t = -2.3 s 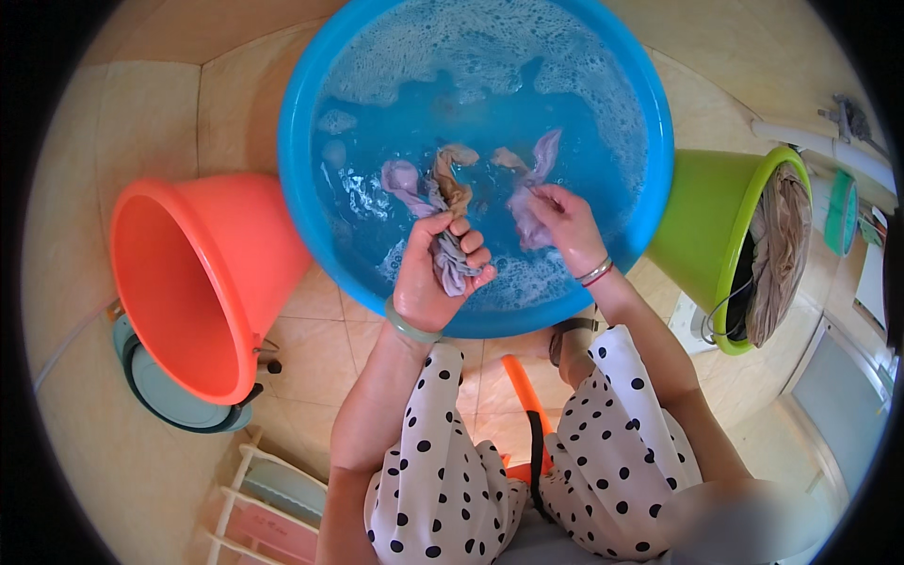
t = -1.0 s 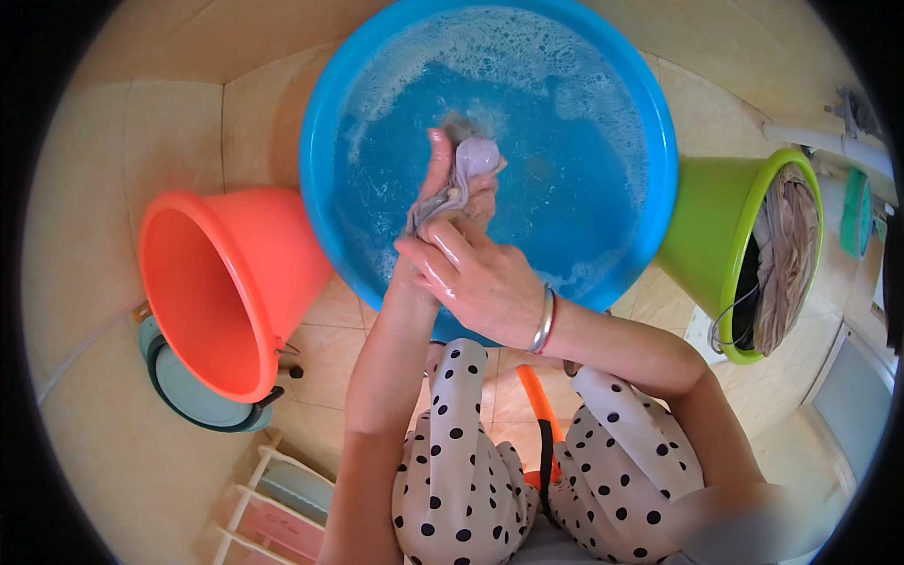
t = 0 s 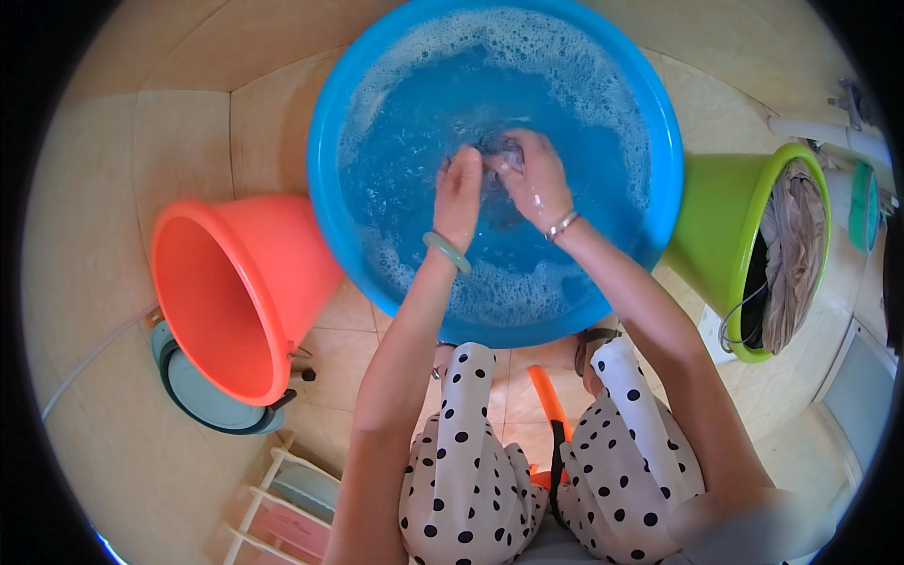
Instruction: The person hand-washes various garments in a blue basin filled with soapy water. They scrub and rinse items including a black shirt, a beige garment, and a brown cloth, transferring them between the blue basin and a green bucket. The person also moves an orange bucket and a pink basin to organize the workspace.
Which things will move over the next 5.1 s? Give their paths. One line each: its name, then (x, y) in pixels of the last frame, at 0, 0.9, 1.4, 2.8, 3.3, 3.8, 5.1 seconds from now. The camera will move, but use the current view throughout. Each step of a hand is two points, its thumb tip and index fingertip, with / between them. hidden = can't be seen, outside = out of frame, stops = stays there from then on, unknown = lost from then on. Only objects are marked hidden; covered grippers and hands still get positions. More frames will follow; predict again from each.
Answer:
bunch of lilac, grey and beige socks: (494, 155) (493, 185) (476, 194) (477, 191) (448, 208) (472, 153) (535, 187)
left hand: (464, 152)/(470, 144) (445, 163)/(462, 163) (441, 156)/(476, 149) (457, 145)/(489, 145) (436, 152)/(461, 167) (432, 194)/(429, 179) (524, 192)/(569, 199)
right hand: (494, 163)/(504, 143) (501, 133)/(512, 128) (475, 197)/(476, 173) (441, 282)/(445, 257) (422, 189)/(440, 199) (520, 172)/(523, 146) (549, 154)/(524, 98)

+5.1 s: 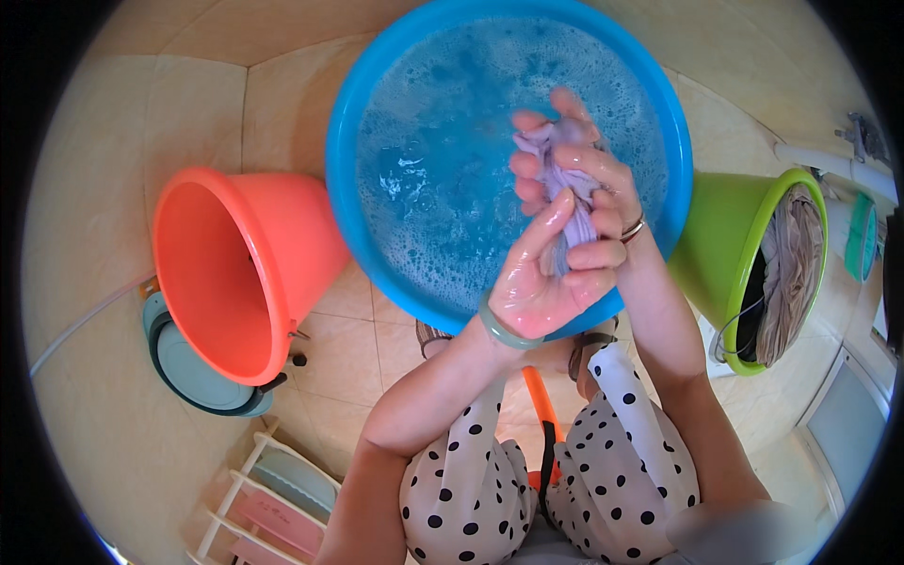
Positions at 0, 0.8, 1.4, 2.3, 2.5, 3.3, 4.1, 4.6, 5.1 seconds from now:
bunch of lilac, grey and beige socks: (562, 184) (553, 197) (559, 205) (826, 343) (797, 317) hidden hidden (820, 387) (820, 387)
orange bucket: (243, 268) (243, 268) (243, 268) (243, 268) (243, 268) (243, 268) (278, 269) (330, 194) (353, 160)
left hand: (551, 188)/(594, 199) (568, 238)/(553, 237) (526, 181)/(524, 175) (811, 392)/(803, 343) (799, 368)/(788, 333) (256, 307)/(306, 291) (268, 368)/(258, 376) (565, 227)/(508, 229) (623, 220)/(585, 192)
right hand: (577, 154)/(560, 99) (520, 127)/(520, 169) (588, 138)/(553, 129) (817, 336)/(832, 306) (786, 301)/(814, 286) (779, 215)/(766, 184) (421, 242)/(412, 218) (455, 242)/(447, 251) (440, 224)/(422, 238)

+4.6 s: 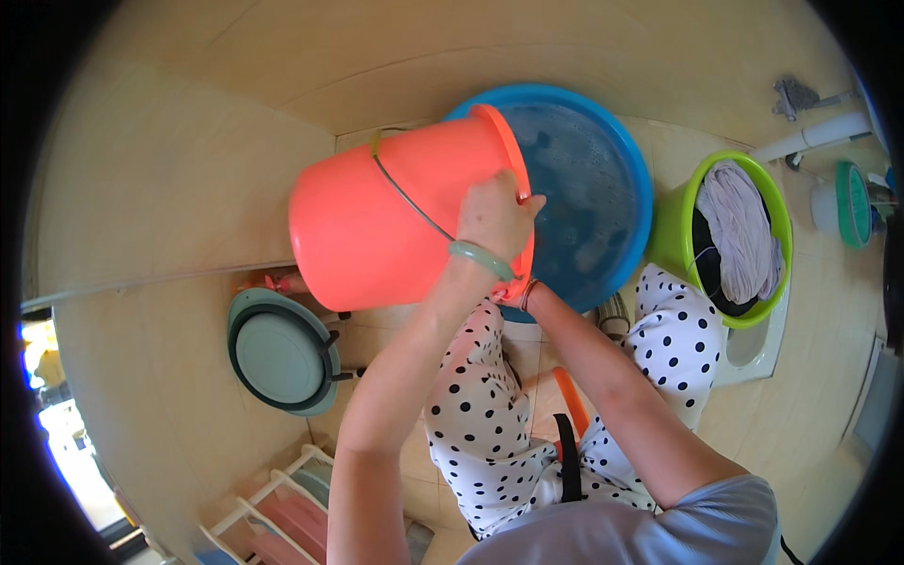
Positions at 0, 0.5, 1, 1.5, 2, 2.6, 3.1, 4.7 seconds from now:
orange bucket: (410, 215) (425, 193) (347, 199) (367, 198) (317, 245) (287, 325) (738, 558) (716, 442)
left hand: (540, 201)/(509, 205) (579, 198)/(554, 187) (464, 178)/(431, 192) (338, 275)/(323, 280) (297, 323)/(290, 314) (301, 409)/(284, 391) outside (699, 413)/(723, 386)
right hand: (493, 256)/(487, 261) (481, 242)/(469, 251) (457, 227)/(441, 228) (485, 205)/(452, 203) (401, 230)/(399, 203) (362, 293)/(360, 254) (806, 480)/(825, 421) (706, 449)/(683, 450)

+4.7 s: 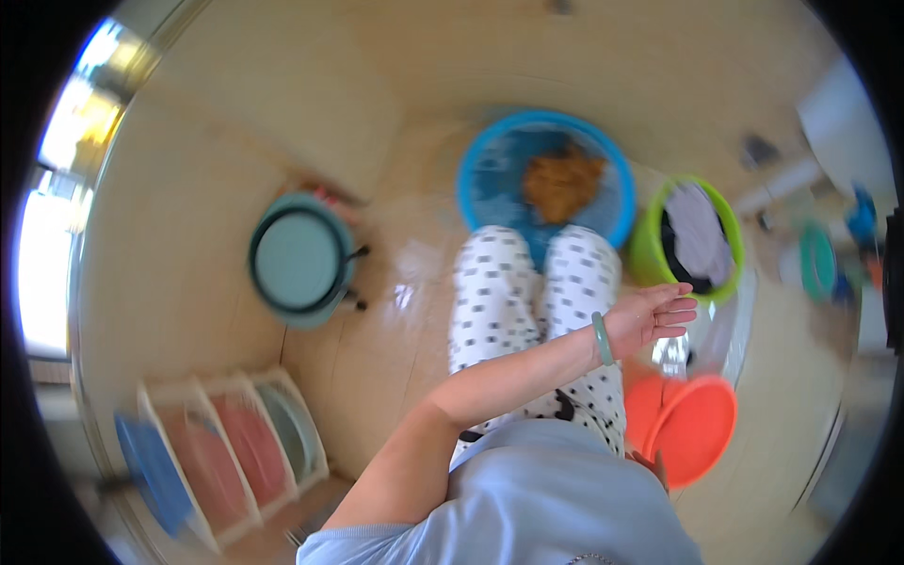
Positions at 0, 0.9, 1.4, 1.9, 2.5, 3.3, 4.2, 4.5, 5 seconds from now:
orange bucket: (682, 427) hidden hidden hidden (705, 422) stops
mustard-brown garment: (562, 184) (562, 184) (562, 184) (562, 184) (562, 184) (579, 211) (551, 168) (552, 168) (559, 195)
pink plastic basin: (254, 445) (254, 445) (262, 428) (346, 372) (441, 279) (434, 265) stops
left hand: (677, 285)/(693, 287) (220, 443)/(233, 433) (270, 440)/(276, 433) (374, 424)/(375, 416) (420, 333)/(423, 330) (493, 219)/(495, 202) (527, 159)/(548, 154) (548, 149)/(565, 144) (536, 178)/(534, 179)
right hand: (670, 441)/(648, 441) (328, 331)/(330, 340) (357, 313)/(360, 324) (374, 249)/(371, 261) (590, 146)/(581, 151) (577, 214)/(570, 186) (553, 168)/(556, 162) (528, 181)/(533, 165) (578, 183)/(585, 176)

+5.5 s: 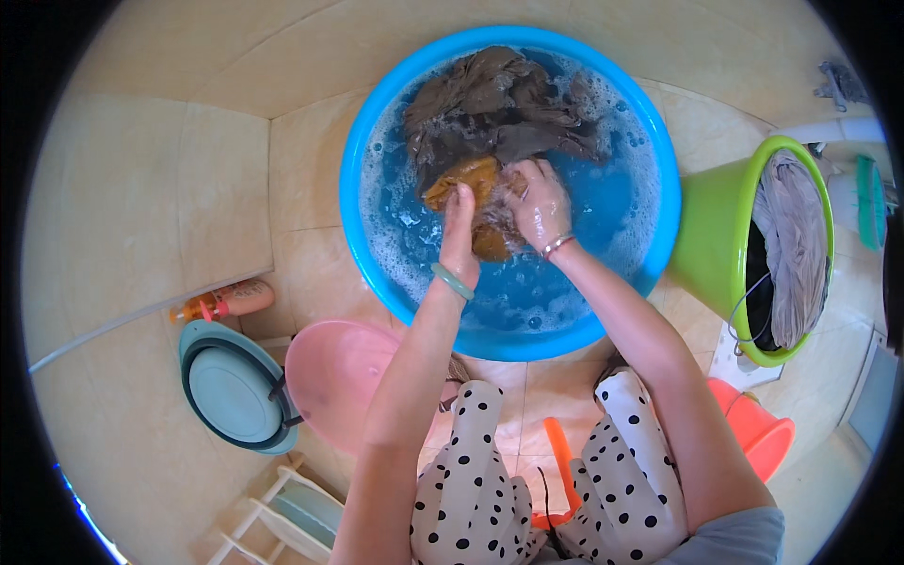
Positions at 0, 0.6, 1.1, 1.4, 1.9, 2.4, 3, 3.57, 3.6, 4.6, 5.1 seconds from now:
mustard-brown garment: (475, 201) (477, 209) (498, 206) (477, 195) (476, 227) (468, 227) (467, 195) (491, 246) (491, 239) (522, 218) (536, 241)
left hand: (458, 186)/(478, 180) (435, 189)/(476, 169) (473, 208)/(464, 188) (482, 210)/(469, 194) (431, 162)/(497, 162) (449, 178)/(479, 166) (461, 211)/(442, 210) (434, 196)/(483, 189) (436, 205)/(481, 192) (470, 201)/(490, 182) (560, 276)/(546, 252)
right hand: (504, 197)/(510, 176) (415, 306)/(409, 276) (530, 203)/(537, 180) (529, 208)/(531, 174) (449, 345)/(449, 326) (485, 186)/(494, 189) (530, 202)/(529, 172) (475, 367)/(478, 363) (480, 352)/(485, 342) (563, 182)/(549, 178) (536, 186)/(503, 187)

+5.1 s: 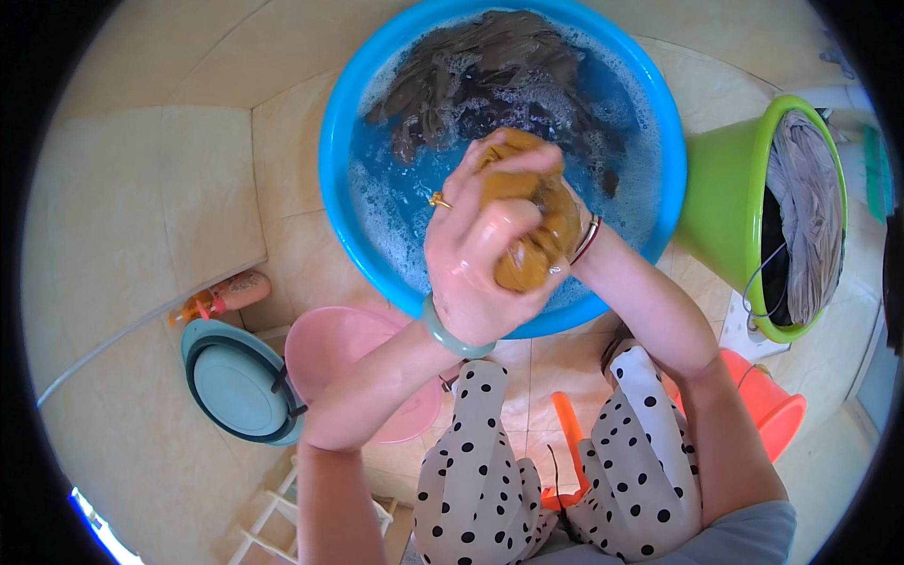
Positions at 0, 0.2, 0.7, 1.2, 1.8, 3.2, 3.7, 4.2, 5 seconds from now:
mustard-brown garment: (525, 212) (535, 242) (538, 235) (533, 242) (365, 333) (360, 352) stops
small black garment: (501, 116) (501, 116) (501, 116) (501, 116) (501, 116) (466, 184) (483, 198) (474, 204) (480, 219)
left hand: (555, 249)/(535, 224) (555, 320)/(555, 304) (527, 251)/(536, 231) (556, 290)/(567, 266) (319, 321)/(322, 299) (449, 136)/(495, 147) (456, 183)/(478, 182) (441, 177)/(464, 178) (431, 187)/(447, 178)
right hand: (523, 151)/(485, 154) (481, 183)/(466, 194) (489, 173)/(476, 183) (529, 185)/(505, 186) (404, 290)/(392, 287) (423, 280)/(444, 258) (522, 166)/(539, 172) (490, 213)/(507, 197) (451, 189)/(467, 185)

